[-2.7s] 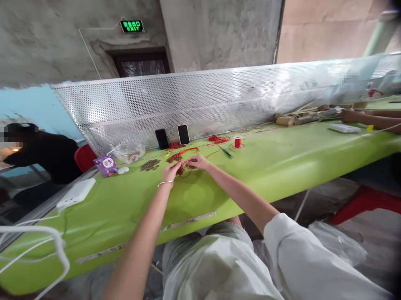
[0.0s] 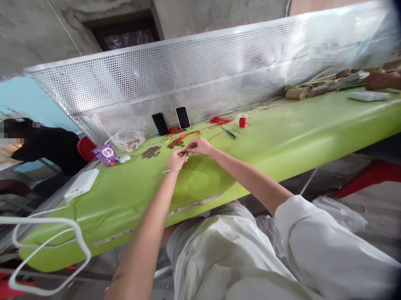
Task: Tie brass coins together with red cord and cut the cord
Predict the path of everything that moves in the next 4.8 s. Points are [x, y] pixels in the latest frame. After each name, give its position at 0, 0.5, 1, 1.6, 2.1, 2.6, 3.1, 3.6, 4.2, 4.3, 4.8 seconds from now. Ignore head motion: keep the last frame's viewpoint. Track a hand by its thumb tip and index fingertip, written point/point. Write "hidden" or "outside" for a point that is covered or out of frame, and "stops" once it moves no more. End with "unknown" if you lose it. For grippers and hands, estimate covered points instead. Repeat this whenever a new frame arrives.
left hand: [188, 150]/[187, 149] [189, 150]/[188, 148] [190, 150]/[188, 149] [189, 149]/[188, 148] [189, 148]/[188, 148] [189, 148]/[188, 146] [183, 145]/[182, 144] [182, 144]/[181, 144] [182, 145]/[181, 144] [183, 146]/[182, 145] [190, 148]/[190, 148]

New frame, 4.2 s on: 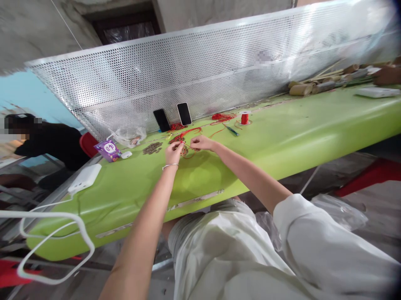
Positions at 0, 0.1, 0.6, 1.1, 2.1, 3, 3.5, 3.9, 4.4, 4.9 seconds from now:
left hand: [183, 141]/[182, 140] [184, 142]/[183, 141] [191, 144]/[191, 144] [190, 143]/[190, 143] [183, 140]/[183, 140] [186, 141]/[187, 141] stops
right hand: [189, 146]/[193, 149] [189, 144]/[193, 148] [186, 143]/[188, 145] [186, 142]/[189, 145] [187, 144]/[192, 148] [189, 142]/[189, 145] [188, 137]/[188, 143] [188, 142]/[189, 144] stops

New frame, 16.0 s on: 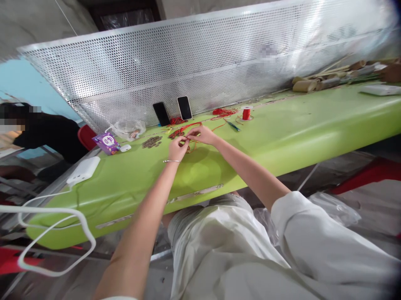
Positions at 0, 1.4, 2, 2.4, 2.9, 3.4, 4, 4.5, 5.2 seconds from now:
left hand: [190, 138]/[189, 140] [187, 137]/[187, 135] [188, 136]/[188, 136] [188, 136]/[188, 136] [186, 135]/[186, 136] [184, 134]/[185, 137] [182, 134]/[183, 136] [185, 135]/[185, 135] [188, 138]/[186, 137]

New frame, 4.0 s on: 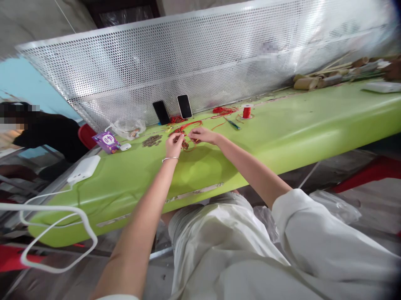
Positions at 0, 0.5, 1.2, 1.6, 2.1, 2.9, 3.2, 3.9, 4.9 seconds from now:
right hand: [187, 136]/[191, 140] [187, 134]/[189, 136] [189, 132]/[191, 133] [189, 132]/[190, 132] [189, 135]/[190, 130] [189, 133]/[190, 131] [189, 136]/[191, 132] [189, 133]/[192, 129] [190, 130]/[193, 128]

